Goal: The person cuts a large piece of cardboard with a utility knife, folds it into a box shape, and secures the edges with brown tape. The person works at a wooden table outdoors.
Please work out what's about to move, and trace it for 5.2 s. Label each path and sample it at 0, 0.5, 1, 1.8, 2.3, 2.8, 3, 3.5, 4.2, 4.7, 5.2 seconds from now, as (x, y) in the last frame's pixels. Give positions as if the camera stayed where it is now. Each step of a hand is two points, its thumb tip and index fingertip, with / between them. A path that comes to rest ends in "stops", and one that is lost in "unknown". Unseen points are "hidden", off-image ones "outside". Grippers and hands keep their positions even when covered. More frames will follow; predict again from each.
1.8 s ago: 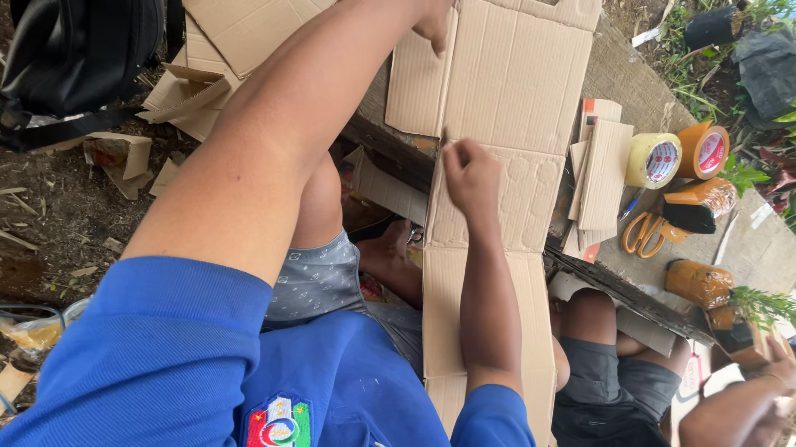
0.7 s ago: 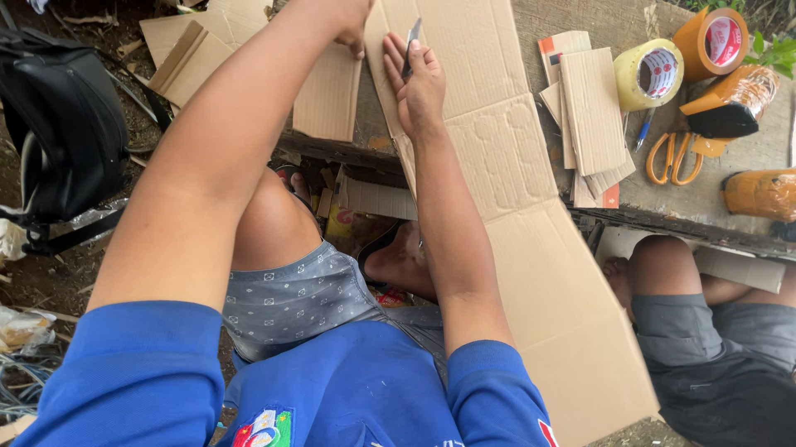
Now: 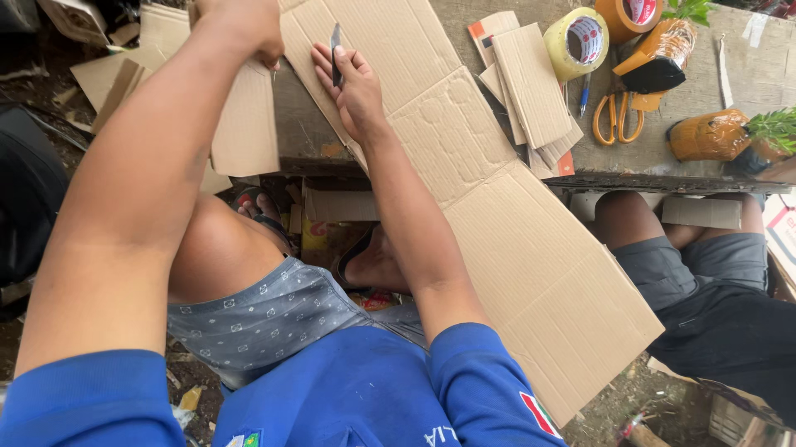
long creased cardboard sheet: (475, 180) (464, 208) (477, 205) (418, 152) (406, 164) (406, 164) (406, 164) (406, 164) (395, 140) (390, 106) outside
small dark knife blade: (336, 55) (468, 74) (564, 119) (547, 125) (516, 70) (547, 144) (551, 133) (409, 44) (499, 172) (534, 166) (457, 38)
rectangular cardboard flap: (246, 118) (430, 60) (537, 82) (520, 89) hidden hidden hidden hidden hidden hidden hidden
stack of cardboard offcuts: (527, 93) (527, 93) (527, 93) (527, 93) (429, 36) (358, 44) (373, 39) (373, 34) (152, 136) (161, 142) (161, 142)
small cardboard rectangle: hidden hidden hidden hidden (561, 189) (553, 127) (552, 125) (347, 41) hidden hidden hidden
left hand: (274, 65)/(258, 42) (303, 12)/outside (402, 203)/(466, 212) (411, 167)/(418, 109) (429, 7)/(462, 36) (358, 36)/(344, 15) (365, 46)/(358, 23) outside (155, 120)/(125, 101) (170, 78)/(172, 95) outside
right hand: (342, 51)/(330, 53) (465, 72)/(469, 83) (561, 124)/(567, 124) (544, 122)/(546, 123) (531, 58)/(522, 60) (548, 145)/(552, 147) (550, 132)/(555, 135) (421, 42)/(421, 56) (505, 174)/(506, 173) (537, 167)/(533, 172) (457, 40)/(448, 46)

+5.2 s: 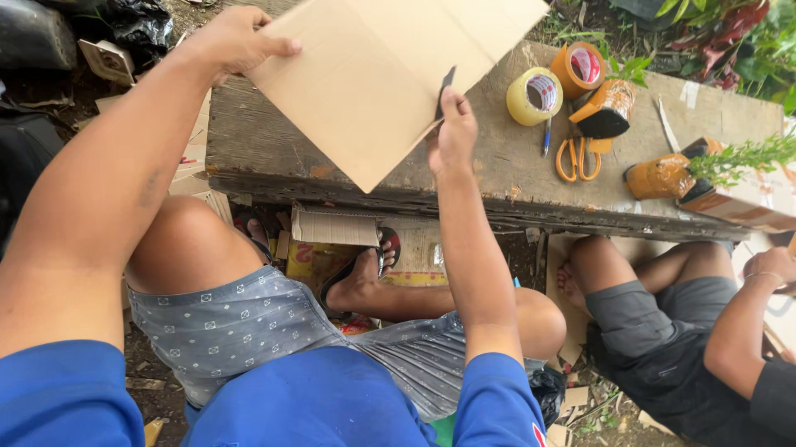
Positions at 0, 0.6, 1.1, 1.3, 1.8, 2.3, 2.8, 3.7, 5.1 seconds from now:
long creased cardboard sheet: (417, 56) (392, 42) (404, 42) (415, 49) (426, 61) (426, 58) (423, 49) (437, 46) (437, 46)
small dark knife blade: (445, 91) (389, 116) (372, 107) (390, 115) (381, 136) (371, 130) (345, 113) (289, 37) (324, 51)
left hand: (295, 45)/(279, 35) (280, 91)/(267, 32) (344, 154)/(338, 79) (345, 153)/(350, 93) (325, 145)/(318, 76) (316, 148)/(273, 83) (315, 139)/(277, 66) (307, 141)/(285, 68) (321, 134)/(290, 67)
right hand: (445, 93)/(438, 96) (392, 116)/(389, 120) (380, 112)/(372, 103) (402, 114)/(395, 108) (380, 131)/(378, 130) (370, 121)/(368, 123) (342, 104)/(339, 105) (288, 37)/(297, 42) (322, 49)/(326, 57)

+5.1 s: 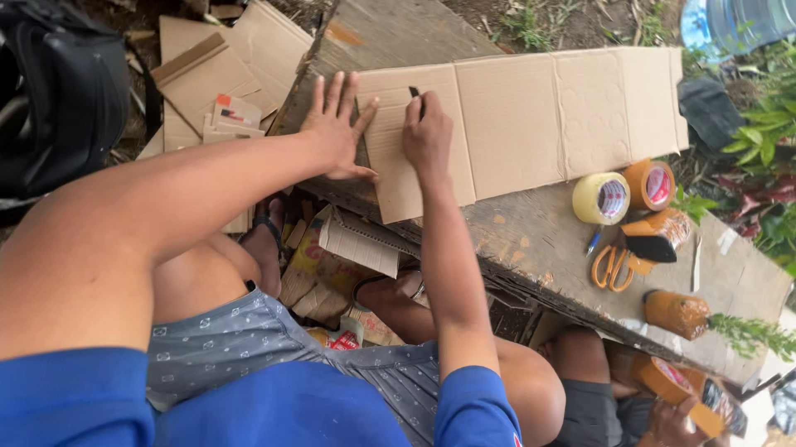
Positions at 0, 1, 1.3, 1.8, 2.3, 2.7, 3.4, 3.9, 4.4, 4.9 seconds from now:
long creased cardboard sheet: (535, 120) (535, 120) (535, 120) (535, 120) (535, 120) (535, 120) (535, 120) (534, 136) (475, 120) (459, 102)
small dark knife blade: (415, 97) (394, 75) (400, 75) (401, 73) (407, 90) (413, 122) (429, 186) (470, 242) (464, 202) (458, 165)
left hand: (378, 176)/(373, 96) (378, 185)/(375, 98) (379, 185)/(374, 99) (380, 185)/(375, 100) (379, 181)/(376, 96) (378, 182)/(376, 95) (381, 183)/(379, 95) (408, 214)/(432, 130) (328, 231)/(367, 154) (389, 163)/(389, 81)
right hand: (414, 95)/(414, 103) (396, 77)/(401, 88) (398, 79)/(403, 88) (402, 75)/(405, 88) (407, 91)/(412, 105) (414, 124)/(418, 135) (429, 188)/(434, 197) (471, 248)/(479, 248) (480, 213)/(482, 204) (459, 167)/(454, 164)

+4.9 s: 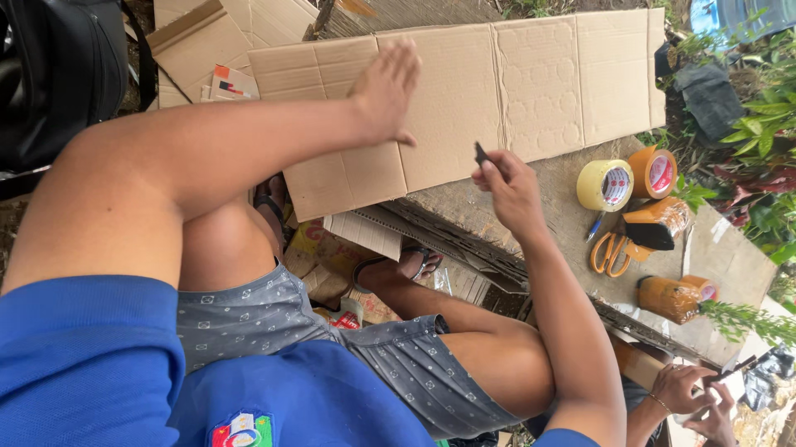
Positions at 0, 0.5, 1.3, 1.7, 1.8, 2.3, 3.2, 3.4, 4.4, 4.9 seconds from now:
small dark knife blade: (485, 159) (419, 16) (424, 7) (422, 18) (423, 23) (432, 58) (447, 130) (450, 146) (487, 128) (506, 149)
left hand: (412, 154)/(417, 66) (401, 150)/(391, 72) (402, 150)/(395, 72) (401, 149)/(390, 68) (401, 149)/(389, 67) (399, 149)/(389, 70) (396, 150)/(388, 69) (398, 151)/(389, 69) (290, 75)/(266, 20) (423, 137)/(433, 80)
right hand: (486, 161)/(480, 157) (421, 21)/(424, 32) (425, 16)/(431, 23) (424, 27)/(428, 34) (425, 31)/(430, 40) (433, 67)/(437, 75) (449, 137)/(453, 143) (453, 155)/(458, 158) (488, 137)/(485, 138) (499, 148)/(500, 136)

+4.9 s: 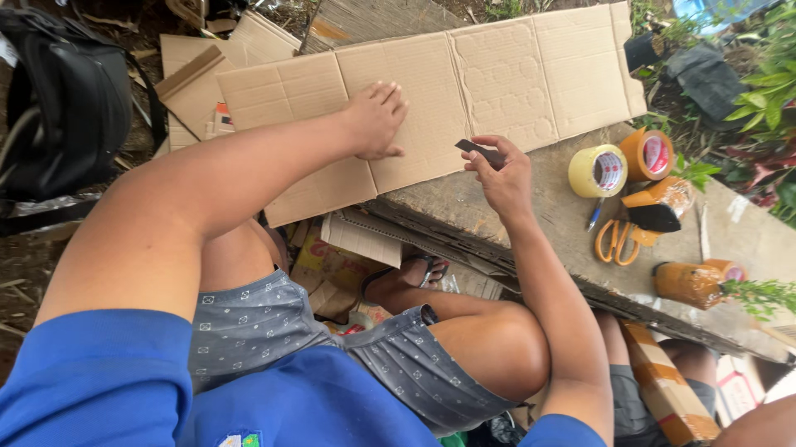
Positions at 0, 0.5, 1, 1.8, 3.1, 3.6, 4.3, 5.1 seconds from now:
long creased cardboard sheet: (448, 106) (452, 102) (452, 102) (452, 102) (452, 102) (452, 102) (452, 102) (473, 92)
small dark knife blade: (479, 151) (462, 89) (455, 66) (445, 31) (452, 73) (465, 110) (508, 177) hidden
left hand: (401, 150)/(404, 95) (397, 159)/(400, 104) (397, 184)/(419, 103) (414, 158)/(415, 75) (411, 160)/(408, 69) (412, 161)/(408, 69) (382, 102)/(368, 35) (309, 85)/(280, 68)
right hand: (472, 152)/(472, 140) (461, 87)/(461, 86) (473, 37)/(471, 52) (447, 20)/(455, 26) (459, 73)/(466, 79) (472, 112)/(478, 117) (513, 182)/(519, 186) (447, 153)/(466, 114)

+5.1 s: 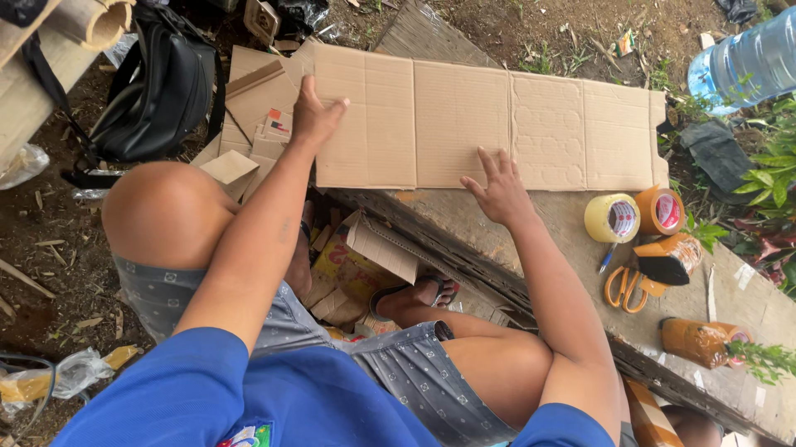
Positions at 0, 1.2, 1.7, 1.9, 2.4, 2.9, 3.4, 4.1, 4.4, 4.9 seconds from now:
long creased cardboard sheet: (491, 129) (471, 124) (467, 119) (473, 118) (478, 112) (483, 102) (482, 101) (496, 110) (499, 116) (493, 116)
tape-wrapped potted seedling: (669, 258) (669, 258) (700, 261) (698, 269) (654, 185) (385, 117) (382, 121) (437, 120) (418, 148) (418, 148)
left hand: (346, 100)/(323, 81) (361, 91)/(351, 65) (349, 93)/(354, 91) (352, 109)/(353, 82) (336, 98)/(335, 68) (313, 112)/(343, 102) (351, 116)/(353, 87) (420, 106)/(380, 63) (431, 105)/(391, 49) (397, 83)/(384, 66)
right hand: (463, 177)/(485, 145) (501, 122)/(520, 97) (714, 250)/(752, 294) (696, 261)/(738, 295) (638, 192)/(690, 171) (371, 128)/(413, 109) (383, 111)/(408, 116) (440, 111)/(433, 110) (454, 108)/(443, 115) (453, 106)/(440, 116)

